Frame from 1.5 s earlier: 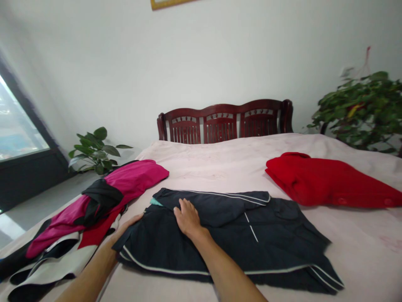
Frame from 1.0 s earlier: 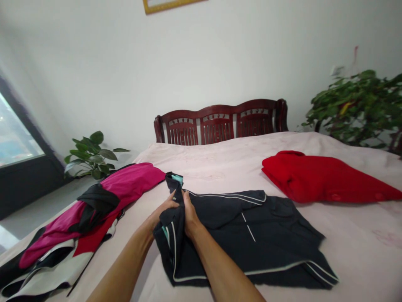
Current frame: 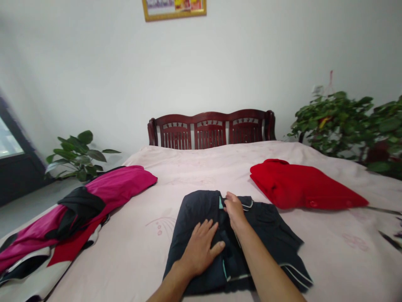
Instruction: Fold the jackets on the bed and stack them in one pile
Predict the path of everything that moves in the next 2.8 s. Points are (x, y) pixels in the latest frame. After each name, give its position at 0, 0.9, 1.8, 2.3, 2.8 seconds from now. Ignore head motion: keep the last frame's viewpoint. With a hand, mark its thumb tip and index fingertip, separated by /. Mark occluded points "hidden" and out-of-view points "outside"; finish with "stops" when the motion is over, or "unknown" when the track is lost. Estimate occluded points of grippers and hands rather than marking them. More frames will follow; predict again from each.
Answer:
navy jacket with white piping: (229, 242) (229, 243) (223, 247) (173, 247) (215, 233)
left hand: (224, 244)/(219, 225) (218, 236)/(211, 219) (188, 227)/(189, 224) (154, 213)/(158, 207) (229, 245)/(228, 223)
right hand: (225, 200)/(227, 190) (232, 200)/(229, 199) (199, 221)/(205, 206) (176, 211)/(181, 204) (227, 199)/(216, 202)

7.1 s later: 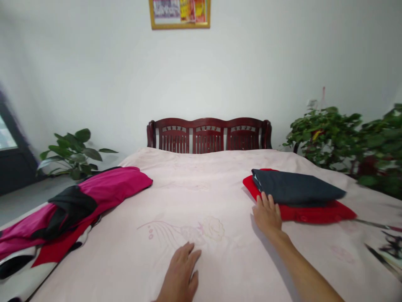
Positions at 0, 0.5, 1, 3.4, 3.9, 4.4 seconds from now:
magenta jacket with black sleeves: (75, 204) (75, 204) (75, 204) (206, 207) (208, 217) (197, 218)
left hand: (190, 272)/(201, 253) (198, 274)/(201, 252) (94, 231)/(99, 214) (184, 240)/(189, 227) (152, 216)/(164, 201) (135, 157)/(136, 152)
right hand: (255, 206)/(256, 196) (223, 241)/(224, 227) (225, 244)/(226, 230) unknown

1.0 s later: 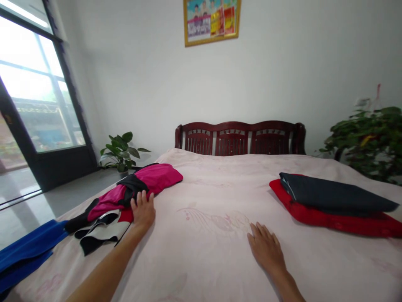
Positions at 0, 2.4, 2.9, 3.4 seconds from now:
magenta jacket with black sleeves: (133, 186) (232, 204) (234, 213) (225, 211)
left hand: (152, 207)/(153, 195) (217, 224)/(220, 215) (187, 204)/(196, 194) (181, 156)/(181, 152)

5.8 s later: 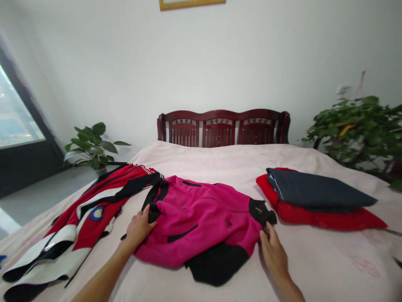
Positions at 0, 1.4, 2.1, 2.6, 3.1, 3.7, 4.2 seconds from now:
magenta jacket with black sleeves: (201, 222) (193, 220) stops
left hand: (154, 219)/(148, 205) (115, 227)/(112, 228) stops

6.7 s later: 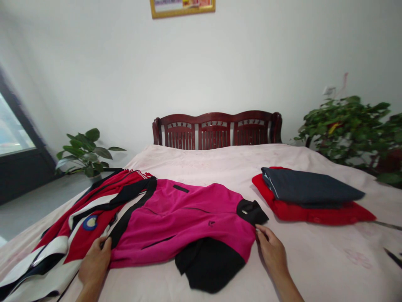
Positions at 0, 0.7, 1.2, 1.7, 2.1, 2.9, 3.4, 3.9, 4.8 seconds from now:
left hand: (110, 235)/(106, 238) (110, 235)/(106, 238) (113, 226)/(111, 227) unknown
right hand: (259, 229)/(256, 225) (258, 229)/(256, 226) (274, 211)/(269, 210) (262, 201)/(261, 203) (264, 203)/(265, 197) (216, 256)/(208, 252) (243, 228)/(238, 212) (238, 281)/(231, 278) (254, 251)/(247, 230)

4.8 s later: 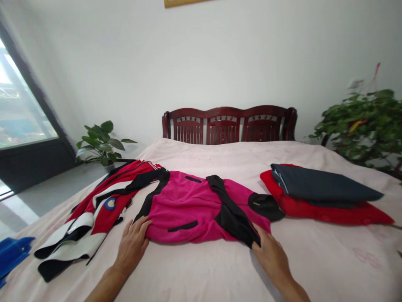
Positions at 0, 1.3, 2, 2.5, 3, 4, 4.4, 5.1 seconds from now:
magenta jacket with black sleeves: (202, 209) (202, 220) (202, 219) (201, 210) (196, 211) (199, 204) (200, 210) (199, 218)
left hand: (145, 234)/(152, 222) (155, 221)/(163, 220) (159, 228)/(161, 216) unknown
right hand: (259, 241)/(253, 222) (262, 219)/(256, 209) (263, 226)/(261, 219) (223, 177)/(226, 177) (215, 224)/(216, 225) (226, 155)/(225, 154) (230, 188)/(228, 181) (244, 218)/(243, 207)

